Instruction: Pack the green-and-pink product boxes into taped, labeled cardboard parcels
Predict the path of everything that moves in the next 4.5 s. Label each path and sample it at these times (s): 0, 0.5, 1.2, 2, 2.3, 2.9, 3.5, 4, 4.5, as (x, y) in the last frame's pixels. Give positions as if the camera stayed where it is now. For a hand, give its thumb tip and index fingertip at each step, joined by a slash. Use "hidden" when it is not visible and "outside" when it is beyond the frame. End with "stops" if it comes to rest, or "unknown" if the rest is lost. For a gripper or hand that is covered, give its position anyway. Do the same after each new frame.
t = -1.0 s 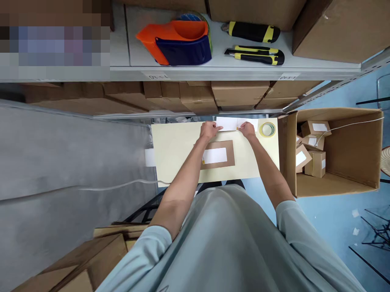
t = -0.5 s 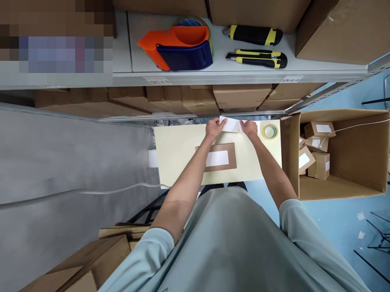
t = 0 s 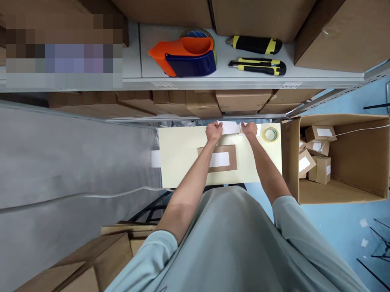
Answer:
white shipping label: (230, 128) (219, 155) (206, 182) (201, 199) (201, 199) (197, 192) (202, 198) (200, 194) (202, 179)
translucent label backing sheet: hidden hidden hidden hidden hidden hidden (192, 194) (191, 184) (161, 173)
left hand: (221, 124)/(219, 129) (211, 150)/(208, 157) (188, 189)/(191, 183) (183, 223)/(185, 214) (187, 225)/(188, 216) (190, 222)/(192, 211) (193, 207)/(193, 204) (192, 199)/(192, 194) (143, 182)/(144, 183)
right hand: (242, 123)/(245, 127) (235, 130)/(237, 138) (213, 185)/(223, 180) (199, 219)/(205, 200) (199, 220)/(205, 202) (198, 206)/(206, 188) (202, 204)/(211, 199) (203, 198)/(211, 192) (221, 184)/(226, 183)

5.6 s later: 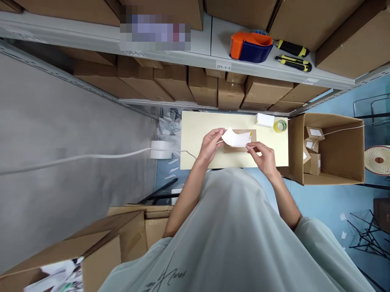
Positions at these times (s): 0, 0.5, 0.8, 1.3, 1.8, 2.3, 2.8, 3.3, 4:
white shipping label: (236, 139) (246, 145) (249, 147) (252, 144) (259, 142) (252, 148) (252, 147) (249, 146) (241, 142)
left hand: (223, 130)/(224, 131) (239, 145)/(231, 145) (245, 150)/(237, 152) (241, 147)/(236, 142) (236, 144)/(233, 131) (232, 149)/(226, 150) (236, 144)/(234, 144) (244, 154)/(239, 156) (238, 150)/(237, 154)
right hand: (247, 147)/(245, 148) (257, 147)/(258, 141) (260, 142)/(260, 141) (266, 141)/(264, 142) (273, 136)/(270, 138) (262, 139)/(260, 141) (260, 137)/(260, 138) (254, 134)/(253, 136) (245, 131)/(243, 133)

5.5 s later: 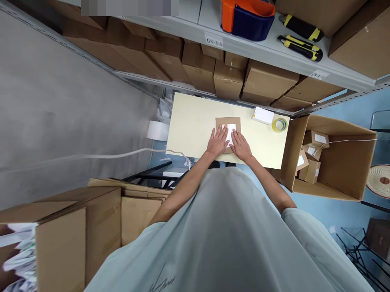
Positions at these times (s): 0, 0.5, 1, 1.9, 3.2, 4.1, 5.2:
brown cardboard parcel: (228, 134) (228, 134) (228, 134) (229, 132) (213, 127) (226, 132) (225, 132)
left hand: (228, 140)/(228, 128) (228, 150)/(227, 137) (228, 138)/(227, 127) (226, 136)/(226, 126) (192, 119)/(192, 115) (228, 144)/(228, 131) (212, 126)/(204, 117)
right hand: (230, 143)/(231, 132) (232, 139)/(230, 128) (230, 134)/(230, 124) (234, 133)/(235, 123) (233, 133)/(233, 132) (229, 142)/(230, 131) (240, 133)/(243, 127)

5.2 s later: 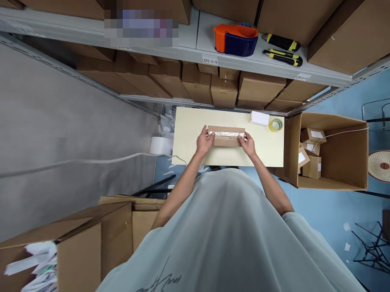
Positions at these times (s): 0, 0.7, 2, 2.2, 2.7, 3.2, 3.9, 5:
brown cardboard parcel: (226, 136) (228, 139) (230, 144) (236, 150) (291, 147) (313, 138) (297, 141) (297, 141)
white shipping label: hidden (228, 139) (230, 140) (239, 141) (294, 142) (316, 132) (296, 141) (296, 141)
left hand: (213, 132)/(205, 125) (225, 152)/(225, 140) (214, 150)/(210, 141) (219, 149)/(218, 140) (290, 150)/(291, 140) (319, 143)/(319, 133) (277, 143)/(270, 155) outside
right hand: (240, 135)/(242, 131) (233, 149)/(233, 140) (242, 153)/(243, 147) (254, 158)/(253, 154) (325, 167)/(320, 161) (350, 150)/(345, 146) (311, 140)/(306, 144) outside

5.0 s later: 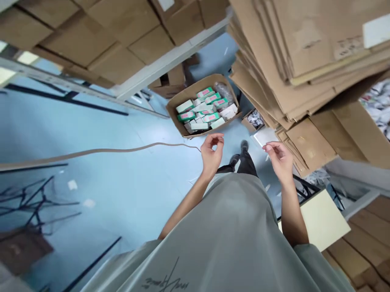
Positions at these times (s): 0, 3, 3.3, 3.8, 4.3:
green-and-pink product box: hidden (229, 138) (279, 218) (291, 274) (286, 240)
left hand: (220, 139)/(222, 137) (205, 124)/(211, 119) (271, 189)/(274, 182) (298, 256)/(299, 251) (290, 229)/(293, 228)
right hand: (266, 146)/(265, 147) (239, 162)/(248, 156) (279, 252)/(282, 243) outside/(277, 288) (282, 253)/(276, 250)

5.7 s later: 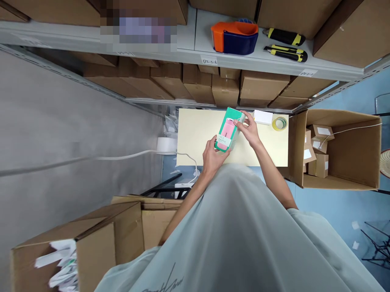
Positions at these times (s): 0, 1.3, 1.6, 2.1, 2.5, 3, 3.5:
green-and-pink product box: (229, 130) (231, 130) (234, 133) (233, 134) (232, 137) (235, 139) (228, 142)
left hand: (230, 150)/(219, 136) (221, 147)/(224, 140) (222, 149)/(226, 143) (225, 151)/(226, 144) (220, 150)/(226, 150) (231, 154)/(226, 141) (229, 142)/(221, 130)
right hand: (234, 120)/(237, 110) (246, 114)/(243, 105) (241, 116)/(238, 109) (242, 119)/(242, 113) (240, 126)/(238, 118) (237, 133)/(239, 119) (236, 157)/(233, 145)

